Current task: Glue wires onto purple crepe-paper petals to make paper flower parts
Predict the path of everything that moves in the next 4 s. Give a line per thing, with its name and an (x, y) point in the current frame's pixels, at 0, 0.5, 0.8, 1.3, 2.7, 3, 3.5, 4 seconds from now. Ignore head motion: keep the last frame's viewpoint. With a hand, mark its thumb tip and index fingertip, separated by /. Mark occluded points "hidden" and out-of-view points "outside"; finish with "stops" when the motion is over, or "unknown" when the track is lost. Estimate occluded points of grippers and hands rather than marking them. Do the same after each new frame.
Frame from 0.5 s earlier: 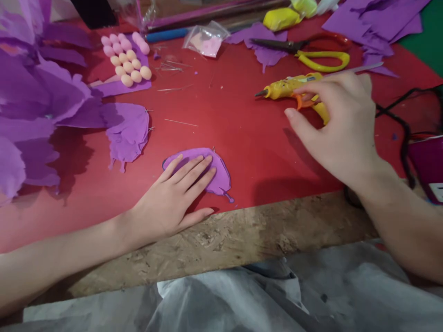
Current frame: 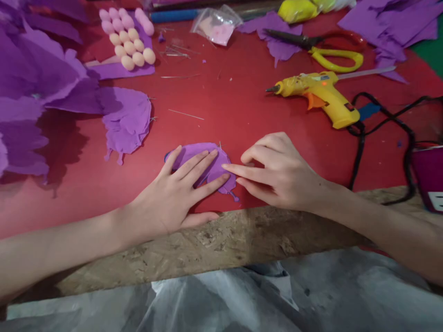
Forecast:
left hand: (218, 213)/(226, 175) (216, 212)/(225, 175) (215, 211)/(226, 175) (217, 212)/(228, 174) (217, 213)/(218, 161) (219, 213)/(217, 161) (217, 212)/(216, 160) (201, 178)/(206, 148)
right hand: (236, 178)/(221, 170) (233, 171)/(219, 154) (232, 171)/(218, 150) (229, 177)/(215, 142) (231, 192)/(221, 179) (230, 184)/(219, 160) (232, 184)/(228, 181) (216, 168)/(230, 152)

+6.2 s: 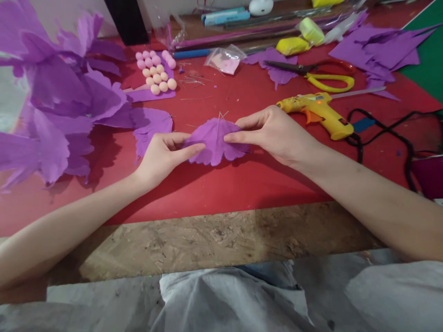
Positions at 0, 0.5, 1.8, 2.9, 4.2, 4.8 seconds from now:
purple crepe-paper petal with wires: (215, 142) (215, 154) (213, 154) (204, 164) (218, 162) (216, 159)
left hand: (205, 145)/(203, 147) (208, 153)/(202, 161) (207, 150)/(199, 157) (209, 149)/(208, 153) (210, 149)/(204, 159) (207, 146)/(200, 156)
right hand: (209, 145)/(218, 140) (208, 150)/(218, 150) (203, 152)/(214, 155) (200, 162)/(225, 171) (200, 148)/(215, 150) (206, 138)/(218, 134)

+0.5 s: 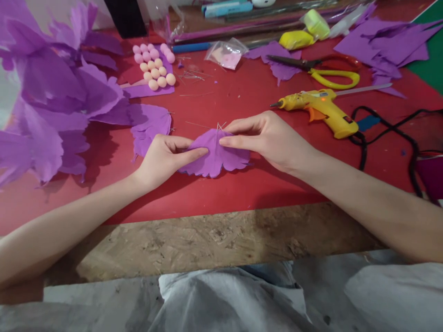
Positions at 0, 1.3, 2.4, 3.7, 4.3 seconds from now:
purple crepe-paper petal with wires: (215, 153) (213, 153) (203, 163) (218, 162) (216, 159)
left hand: (208, 152)/(202, 160) (207, 149)/(199, 156) (208, 147)/(208, 152) (210, 148)/(203, 158) (207, 144)/(199, 155)
right hand: (207, 149)/(218, 149) (202, 151)/(214, 154) (199, 162)/(225, 171) (200, 146)/(215, 148) (205, 136)/(218, 132)

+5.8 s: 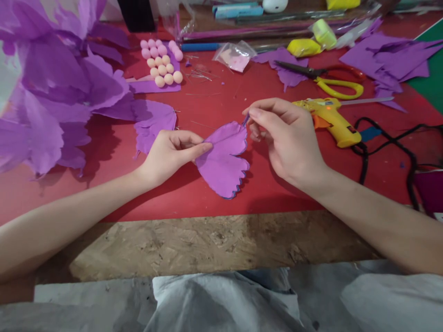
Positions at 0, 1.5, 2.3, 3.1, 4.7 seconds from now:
purple crepe-paper petal with wires: (223, 160) (224, 167) (236, 203) (226, 157) (239, 137)
left hand: (213, 146)/(204, 157) (218, 157)/(200, 170) (223, 185)/(222, 192) (209, 149)/(216, 129) (147, 131)/(163, 132)
right hand: (237, 112)/(238, 117) (215, 143)/(220, 147) (223, 132)/(227, 130) (204, 76)/(212, 115) (253, 142)/(223, 130)

